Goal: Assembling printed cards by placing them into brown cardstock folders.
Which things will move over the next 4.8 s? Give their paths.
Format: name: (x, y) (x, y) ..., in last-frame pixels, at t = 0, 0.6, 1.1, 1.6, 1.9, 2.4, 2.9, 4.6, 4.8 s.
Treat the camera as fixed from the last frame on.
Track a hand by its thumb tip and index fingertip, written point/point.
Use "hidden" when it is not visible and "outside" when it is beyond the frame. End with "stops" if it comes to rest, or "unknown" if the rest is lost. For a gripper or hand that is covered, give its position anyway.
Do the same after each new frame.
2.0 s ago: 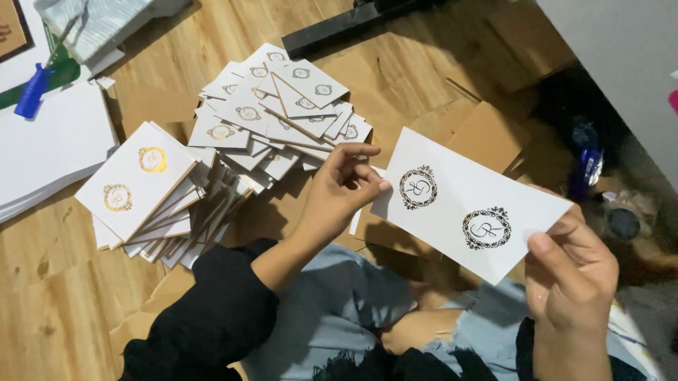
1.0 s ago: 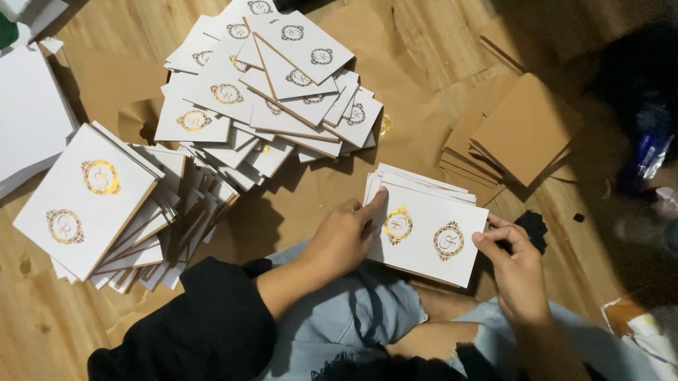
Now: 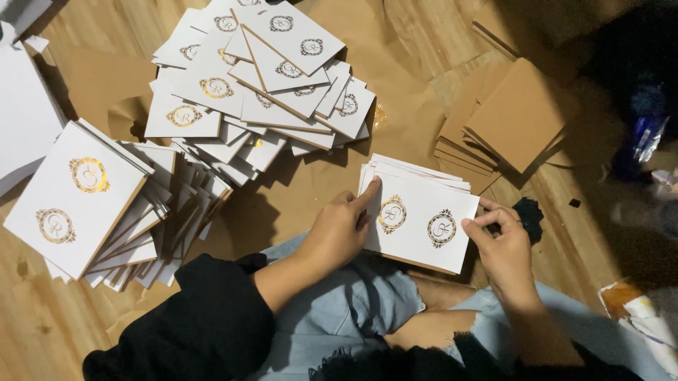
white card with gold monograms: (417, 222) (417, 222) (434, 229) (421, 231) (417, 226) (417, 226) (417, 226) hidden hidden
brown cardstock board: (521, 114) (521, 114) (521, 114) (521, 114) (521, 114) (520, 112) (574, 127) (415, 231) (415, 231)
left hand: (365, 219)/(374, 181) (367, 217)/(345, 159) (438, 226)/(439, 174) (399, 189)/(374, 146) (233, 175)/(237, 137) (258, 168)/(270, 131) (266, 163)/(286, 122) (286, 247)/(273, 187) (158, 270)/(143, 254)
right hand: (464, 222)/(474, 227) (463, 222)/(494, 215) (438, 219)/(478, 186) (442, 215)/(496, 175) (505, 159)/(543, 160) (519, 156)/(524, 165) (601, 173)/(611, 179) (575, 301)/(595, 248) (589, 288)/(599, 268)

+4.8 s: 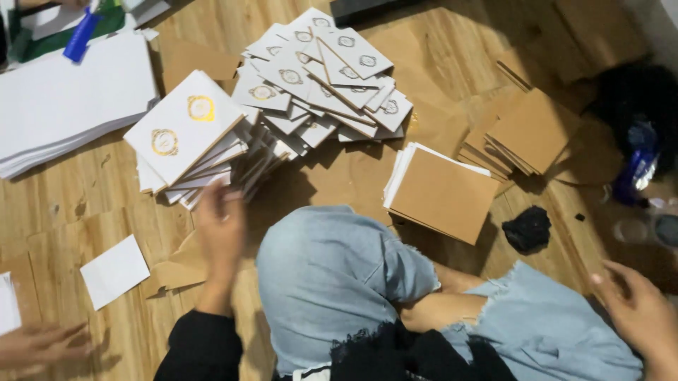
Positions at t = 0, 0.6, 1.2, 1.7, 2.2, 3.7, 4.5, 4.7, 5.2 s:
white card with gold monograms: (114, 272) (114, 272) (126, 273) (128, 271) (19, 160) (563, 192) (468, 210) (460, 195) (460, 183)
right hand: (594, 278)/(604, 266) (578, 277)/(588, 266) (577, 278)/(587, 268) (578, 278)/(588, 266) (512, 252)/(512, 223) (658, 266)/(671, 273) (520, 228)/(524, 230) (503, 218)/(506, 221) (498, 216)/(501, 219)

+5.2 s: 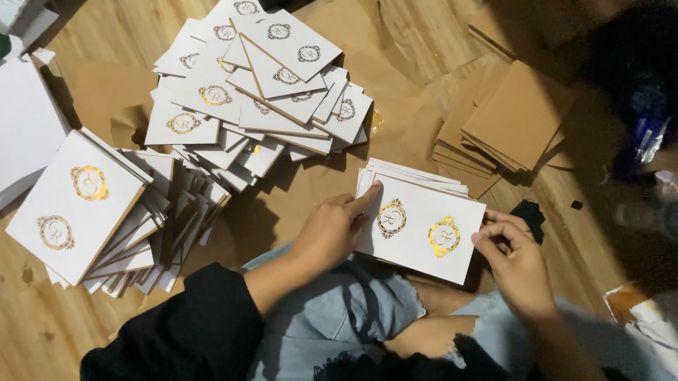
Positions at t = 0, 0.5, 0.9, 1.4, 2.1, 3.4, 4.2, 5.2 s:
brown cardstock board: (519, 114) (519, 114) (519, 114) (519, 114) (519, 114) (513, 108) (519, 112) (481, 169)
left hand: (361, 220)/(376, 189) (363, 221)/(375, 188) (363, 221)/(374, 188) (363, 218)/(375, 186) (348, 186)/(349, 170) (288, 181)/(310, 143) (329, 169)/(327, 140) (256, 259)/(262, 173)
right hand: (474, 238)/(478, 240) (472, 234)/(475, 236) (468, 231)/(475, 234) (466, 233)/(475, 236) (468, 238)/(516, 206) (523, 143)/(554, 145) (509, 150)/(556, 154) (549, 183)/(619, 138)

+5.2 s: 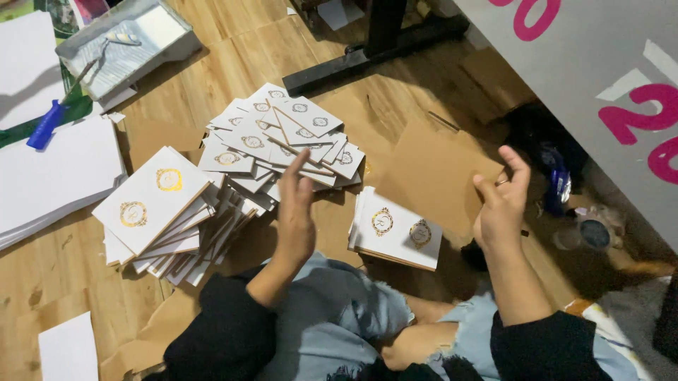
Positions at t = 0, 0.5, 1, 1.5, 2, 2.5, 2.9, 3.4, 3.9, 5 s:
brown cardstock board: (436, 178) (414, 228) stops
white card with gold monograms: (67, 349) outside (57, 364) (68, 355) (60, 349) outside (185, 232) (463, 229) (440, 221) (416, 250)
left hand: (305, 179)/(305, 148) outside outside/(85, 376) (96, 380)/(85, 373) (101, 363)/(87, 358) outside (314, 224)/(299, 191) (399, 214)/(390, 181) (388, 192)/(368, 169) (377, 236)/(370, 226)
right hand: (475, 176)/(506, 147) (437, 256)/(431, 240) (460, 294)/(459, 286) (509, 261)/(516, 249) (507, 260)/(514, 249) (469, 245)/(476, 223) (430, 252)/(453, 211) (499, 240)/(510, 245) (490, 243)/(499, 243) (454, 241)/(458, 252)

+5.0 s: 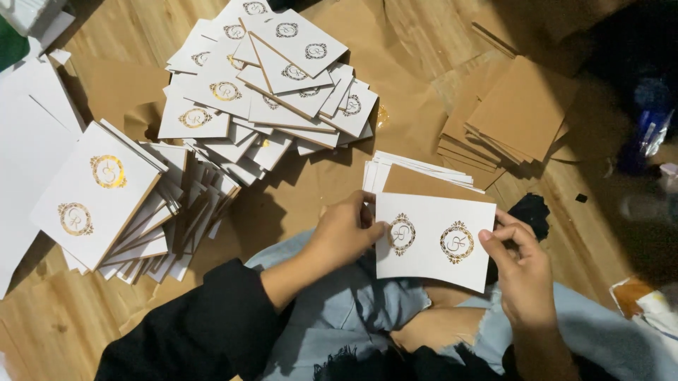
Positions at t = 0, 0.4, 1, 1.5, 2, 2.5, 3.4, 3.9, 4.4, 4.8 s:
white card with gold monograms: (432, 239) (428, 237) (428, 228) (429, 228) (430, 227) (429, 228) (435, 231) (426, 231) (434, 256) (486, 206)
left hand: (382, 225)/(374, 207) (380, 215)/(375, 209) (383, 203)/(385, 187) (386, 204)/(385, 189) (386, 206)/(387, 189) (384, 209)/(389, 188) (419, 221)/(422, 181) (364, 184)/(354, 161) (399, 220)/(378, 164) (286, 194)/(281, 136)
right hand: (483, 233)/(487, 249) (482, 236)/(485, 253) (479, 227)/(483, 238) (479, 228)/(482, 240) (477, 225)/(480, 238) (471, 225)/(494, 245) (441, 227)/(478, 194) (478, 223)/(496, 208) (493, 246)/(527, 218) (542, 220)/(566, 201)

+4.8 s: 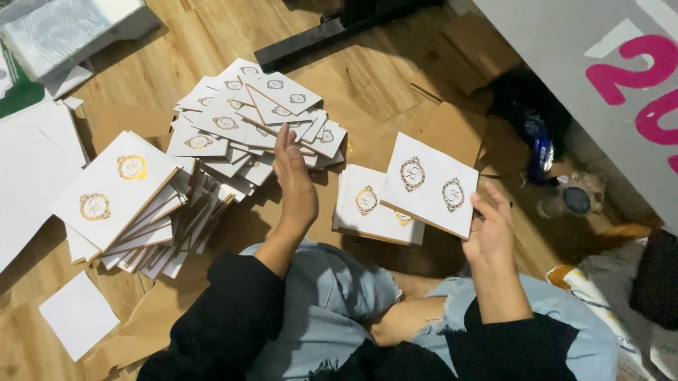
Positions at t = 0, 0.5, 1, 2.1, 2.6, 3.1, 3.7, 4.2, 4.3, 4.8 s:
white card with gold monograms: (430, 184) (395, 196) (395, 196) hidden hidden hidden hidden hidden hidden hidden
brown cardstock board: (453, 131) (453, 131) (454, 131) (396, 197) stops
white card with gold monograms: (79, 315) (79, 315) (79, 315) (79, 315) (78, 303) (86, 308) (85, 306) (125, 180) (142, 127) (400, 265)
left hand: (289, 151)/(282, 125) (307, 142)/(298, 127) (324, 137)/(305, 120) (318, 150)/(298, 124) (109, 316)/(71, 322) (102, 329)/(66, 355) (73, 335)/(25, 365) unknown
right hand: (472, 197)/(487, 185) (477, 148)/(491, 147) (471, 161)/(481, 165) (441, 190)/(452, 174) unknown

